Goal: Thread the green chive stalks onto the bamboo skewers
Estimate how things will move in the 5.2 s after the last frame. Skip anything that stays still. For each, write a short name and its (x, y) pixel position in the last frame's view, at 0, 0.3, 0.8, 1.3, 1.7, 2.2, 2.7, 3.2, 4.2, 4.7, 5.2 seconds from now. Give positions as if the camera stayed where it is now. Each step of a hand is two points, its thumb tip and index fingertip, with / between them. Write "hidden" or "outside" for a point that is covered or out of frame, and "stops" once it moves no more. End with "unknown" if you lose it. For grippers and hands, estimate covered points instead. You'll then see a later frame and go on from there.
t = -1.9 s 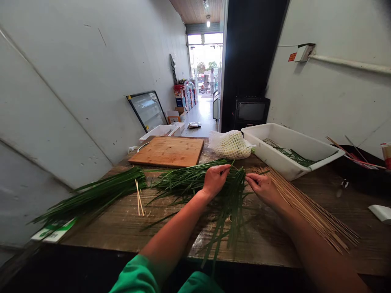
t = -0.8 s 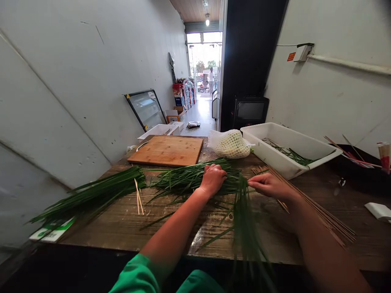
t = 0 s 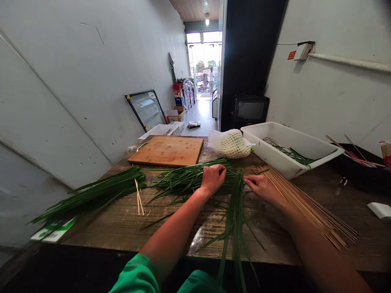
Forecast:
bamboo skewer threaded with green chives: (236, 208) (236, 207) (235, 207) (232, 202) (243, 182) (256, 199) (235, 206) stops
left hand: (225, 170)/(227, 172) (224, 170)/(226, 172) (225, 170)/(227, 172) (233, 176)/(236, 172) (238, 179)/(230, 187) (226, 176)/(226, 177) (226, 170)/(229, 168) (227, 170)/(231, 167) (227, 179)/(228, 177) (228, 175)/(228, 174) (225, 170)/(227, 168)
right hand: (245, 180)/(242, 186) (244, 180)/(241, 185) (244, 180)/(240, 184) (247, 175)/(243, 179) (267, 163)/(264, 165) (265, 171)/(266, 178) (247, 176)/(247, 183) stops

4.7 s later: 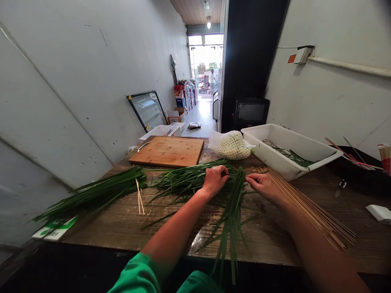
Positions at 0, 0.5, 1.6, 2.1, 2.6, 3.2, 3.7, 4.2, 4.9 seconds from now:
bamboo skewer threaded with green chives: (235, 206) (234, 206) (232, 207) (231, 206) (230, 206) (230, 205) (248, 175) (290, 215) (244, 214)
left hand: (228, 176)/(228, 175) (225, 171)/(228, 169) (226, 170)/(228, 169) (232, 175)/(235, 174) (226, 169)/(229, 166) (233, 175)/(236, 172) (245, 183)/(247, 191) (227, 180)/(229, 182) (230, 183)/(230, 182)
right hand: (245, 178)/(246, 186) (245, 178)/(246, 186) (244, 179)/(246, 188) (244, 179)/(242, 186) (243, 179)/(243, 186) (244, 178)/(243, 185) (271, 160)/(267, 164) (278, 168)/(271, 179) (249, 179)/(258, 189)

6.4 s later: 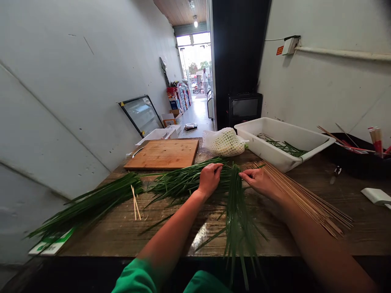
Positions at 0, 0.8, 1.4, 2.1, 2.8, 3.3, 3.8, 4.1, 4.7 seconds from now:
left hand: (221, 168)/(224, 166) (221, 167)/(224, 165) (220, 168)/(224, 165) (220, 167)/(224, 165) (221, 168)/(225, 165) (221, 169)/(226, 166) (228, 172)/(232, 169) (223, 173)/(224, 173) (225, 173)/(227, 172)
right hand: (239, 173)/(243, 183) (239, 173)/(242, 182) (239, 174)/(240, 182) (239, 174)/(242, 183) (239, 174)/(244, 184) (238, 174)/(244, 184) (238, 172)/(241, 182) (248, 171)/(255, 181) (245, 172)/(248, 181)

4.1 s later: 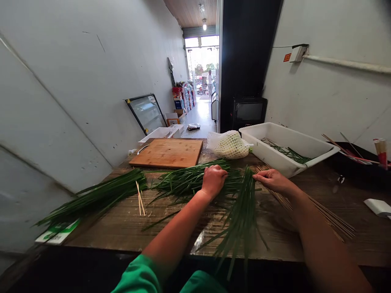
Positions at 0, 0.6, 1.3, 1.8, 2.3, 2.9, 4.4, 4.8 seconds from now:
bamboo skewer threaded with green chives: (243, 207) (242, 208) (239, 207) (237, 204) (236, 206) (236, 206) (233, 204) (230, 204)
left hand: (226, 175)/(227, 175) (228, 175)/(230, 174) (228, 173)/(230, 172) (227, 170)/(229, 168) (228, 168)/(230, 167) (229, 168)/(230, 167) (234, 169)/(234, 168) (233, 167)/(232, 169)
right hand: (251, 175)/(258, 184) (249, 176)/(251, 184) (245, 175)/(248, 184) (244, 175)/(247, 185) (243, 176)/(247, 186) (242, 176)/(247, 186) (242, 177)/(237, 179) (241, 178)/(237, 181)

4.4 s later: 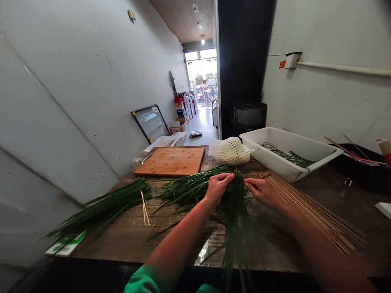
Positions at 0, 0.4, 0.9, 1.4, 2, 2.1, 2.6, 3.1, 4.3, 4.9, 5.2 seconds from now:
bamboo skewer threaded with green chives: (236, 212) (233, 211) (232, 211) (236, 210) (247, 213) (247, 213) (242, 212) stops
left hand: (236, 175)/(236, 175) (234, 174)/(234, 176) (235, 176)/(234, 177) (227, 170)/(229, 174) (229, 188)/(230, 186) (229, 185)/(229, 186) (226, 175)/(228, 174) (232, 171)/(231, 172) (233, 169)/(230, 169) (237, 175)/(238, 174) (230, 179)/(232, 178)
right hand: (244, 184)/(239, 185) (243, 184)/(239, 187) (243, 185)/(242, 191) (245, 182)/(242, 185) (262, 180)/(260, 183) (261, 180)/(259, 183) (251, 181)/(247, 183) (249, 181)/(243, 184) (249, 181)/(246, 187) (249, 182)/(244, 185) (253, 179)/(249, 184)

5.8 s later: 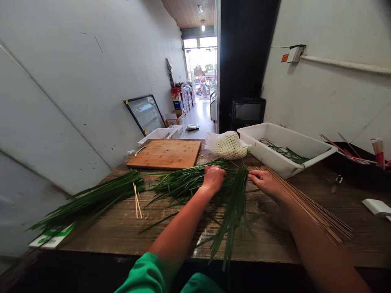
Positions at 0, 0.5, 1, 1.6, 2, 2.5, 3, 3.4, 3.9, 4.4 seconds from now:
left hand: (224, 178)/(225, 178) (225, 165)/(228, 163) (227, 163)/(229, 163) (227, 163)/(229, 163) (234, 170)/(238, 169) (223, 175)/(223, 173) (224, 174)/(225, 174) (226, 167)/(228, 166) (226, 166)/(227, 165) (227, 163)/(228, 163)

